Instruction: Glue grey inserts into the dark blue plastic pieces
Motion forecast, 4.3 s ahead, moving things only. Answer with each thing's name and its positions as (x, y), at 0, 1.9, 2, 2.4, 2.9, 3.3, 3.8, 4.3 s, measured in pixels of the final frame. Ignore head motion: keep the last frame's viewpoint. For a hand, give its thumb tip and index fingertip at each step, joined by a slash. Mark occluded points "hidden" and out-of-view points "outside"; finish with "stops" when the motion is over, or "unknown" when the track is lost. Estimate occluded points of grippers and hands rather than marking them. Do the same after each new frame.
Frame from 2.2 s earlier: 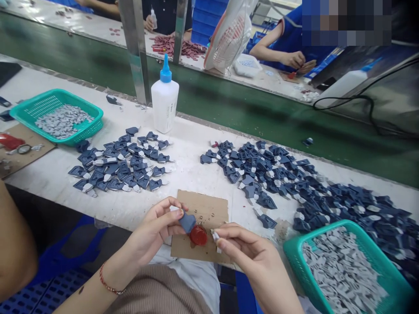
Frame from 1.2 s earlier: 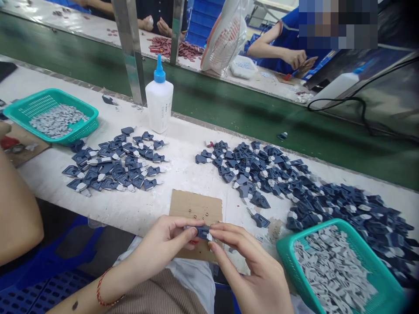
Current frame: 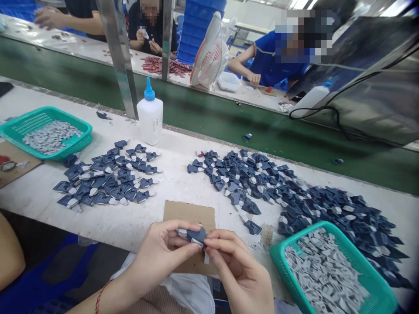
dark blue plastic piece: (196, 235) (173, 120) stops
dark blue plastic piece: (247, 137) (223, 126) (224, 124) (235, 151) (188, 201) (175, 229) (167, 230) (165, 233)
small grey insert: hidden hidden hidden hidden hidden (241, 254) (189, 245) (188, 247)
left hand: (202, 247)/(202, 233) (229, 125)/(226, 123) (229, 123)/(226, 122) (230, 151)/(236, 150) (184, 201)/(186, 195) (174, 228)/(176, 224) (172, 232)/(174, 228) (171, 234)/(171, 231)

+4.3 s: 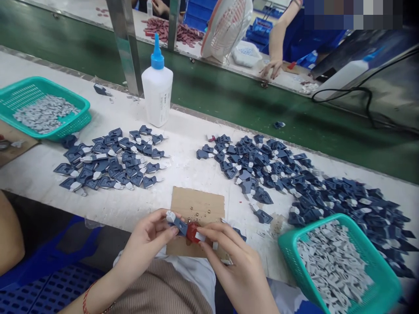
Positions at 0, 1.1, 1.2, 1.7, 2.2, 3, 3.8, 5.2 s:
dark blue plastic piece: (179, 224) (185, 225) (187, 224) (205, 232) (209, 235) (226, 94) (102, 68) (102, 68)
small grey insert: (200, 236) (199, 236) (204, 238) (216, 237) (216, 242) hidden hidden hidden
dark blue plastic piece: (280, 125) (280, 125) (280, 125) (280, 125) (280, 125) (280, 125) (244, 91) (184, 219)
left hand: (182, 224)/(182, 220) (188, 227)/(185, 217) (189, 225)/(186, 219) (209, 237)/(204, 226) (215, 240)/(218, 229) (210, 105)/(207, 100) (222, 101)/(220, 96) (190, 220)/(188, 208)
right hand: (207, 239)/(197, 234) (203, 239)/(196, 238) (206, 239)/(202, 239) (217, 237)/(214, 237) (217, 248)/(225, 248) unknown

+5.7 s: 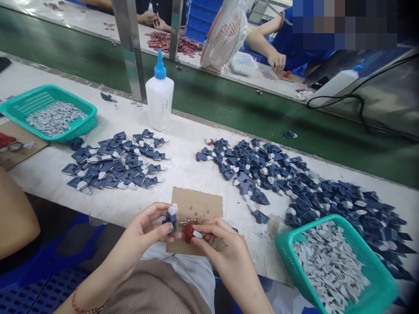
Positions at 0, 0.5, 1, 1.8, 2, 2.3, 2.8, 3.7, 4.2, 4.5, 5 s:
dark blue plastic piece: (171, 220) (166, 221) (171, 221) (199, 229) (200, 228) (202, 229) (214, 232) (207, 114) (209, 105) (211, 99) (211, 99)
small grey insert: (197, 234) (196, 233) (194, 234) (207, 233) (207, 231) (206, 233) (212, 236) hidden hidden hidden hidden
dark blue plastic piece: (291, 134) (291, 134) (291, 134) (291, 134) (291, 134) (291, 134) (291, 134) (291, 134) (291, 134) (282, 93) (393, 89)
left hand: (175, 219)/(175, 210) (172, 220)/(172, 210) (176, 219)/(177, 208) (203, 230)/(193, 222) (205, 230)/(194, 223) (205, 231)/(197, 225) (211, 231)/(204, 223) (202, 119)/(199, 115) (210, 110)/(209, 101) (220, 112)/(219, 106) (231, 121)/(228, 117)
right hand: (194, 236)/(190, 229) (200, 237)/(195, 234) (200, 236)/(195, 227) (211, 231)/(219, 215) (210, 231)/(220, 214) (210, 232)/(220, 214) (215, 233)/(219, 218) (311, 232)/(309, 232) (314, 238)/(309, 236) (319, 242)/(307, 238) (310, 237)/(304, 233)

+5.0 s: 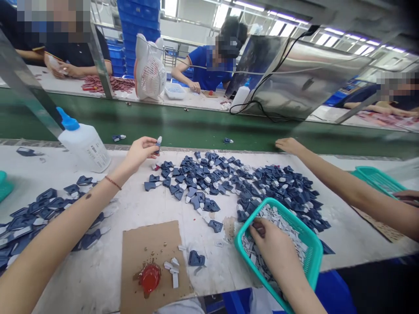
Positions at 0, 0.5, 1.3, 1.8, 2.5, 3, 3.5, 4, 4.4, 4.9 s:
dark blue plastic piece: (158, 147) (141, 197) (108, 262) (107, 275) (107, 280) (97, 287) (104, 293) (101, 288) (99, 290) (103, 292)
small grey insert: hidden hidden hidden hidden hidden (253, 227) (145, 278) (144, 277) (143, 280) (144, 275)
left hand: (160, 147)/(158, 143) (154, 191)/(147, 185) (113, 257)/(110, 245) (105, 271)/(104, 260) (112, 275)/(108, 266) (108, 277)/(104, 270) (115, 285)/(122, 269) (116, 284)/(120, 273) (118, 281)/(120, 272) (124, 285)/(123, 275)
right hand: (252, 225)/(250, 223) (249, 233)/(246, 228) (253, 226)/(248, 226) (246, 229)/(246, 231) (245, 232)/(245, 231) (249, 228)/(253, 230) (150, 278)/(145, 283) (147, 276)/(143, 289) (148, 276)/(143, 288) (142, 277)/(144, 275)

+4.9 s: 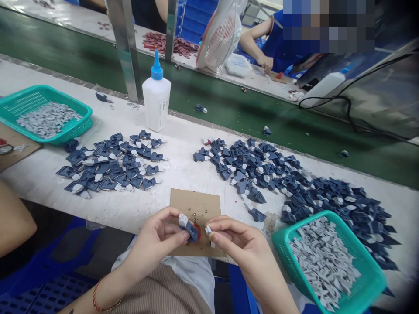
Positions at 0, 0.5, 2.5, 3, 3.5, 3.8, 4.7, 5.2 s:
dark blue plastic piece: (189, 228) (199, 235) (97, 66) stops
small grey insert: (208, 230) (203, 238) hidden hidden hidden hidden hidden hidden
dark blue plastic piece: (267, 130) (267, 130) hidden (232, 115) (239, 140) (253, 155) (295, 261) (187, 205)
small grey insert: hidden hidden hidden hidden hidden hidden (259, 255) (237, 236)
left hand: (191, 230)/(185, 223) (199, 237)/(195, 228) (231, 110)/(226, 105) (232, 123)/(228, 118) (242, 141)/(236, 140) (242, 152)/(237, 158) (251, 241)/(241, 246) (174, 195)/(172, 195)
right hand: (207, 231)/(206, 230) (203, 241)/(205, 242) unknown

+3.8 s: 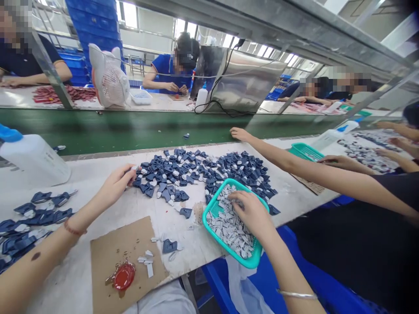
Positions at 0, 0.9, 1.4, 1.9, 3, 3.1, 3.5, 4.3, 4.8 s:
dark blue plastic piece: (133, 171) (89, 268) (5, 275) (17, 290) (46, 299) (43, 302) outside outside outside
small grey insert: hidden (150, 256) (158, 244) (132, 261) (119, 276) (117, 277) (110, 291) (116, 270) (115, 269)
left hand: (136, 169)/(141, 174) (136, 250)/(145, 257) (62, 250)/(68, 250) (79, 267)/(88, 267) (114, 269)/(124, 267) (116, 271)/(122, 270) (99, 312)/(113, 289) (58, 290)/(85, 281) (61, 293)/(76, 283)
right hand: (235, 200)/(227, 198) (158, 251)/(153, 259) (162, 247)/(157, 244) (137, 266)/(130, 264) (127, 269)/(122, 277) (124, 277)/(117, 280) (118, 292)/(105, 291) (123, 266)/(119, 280) (122, 265)/(117, 278)

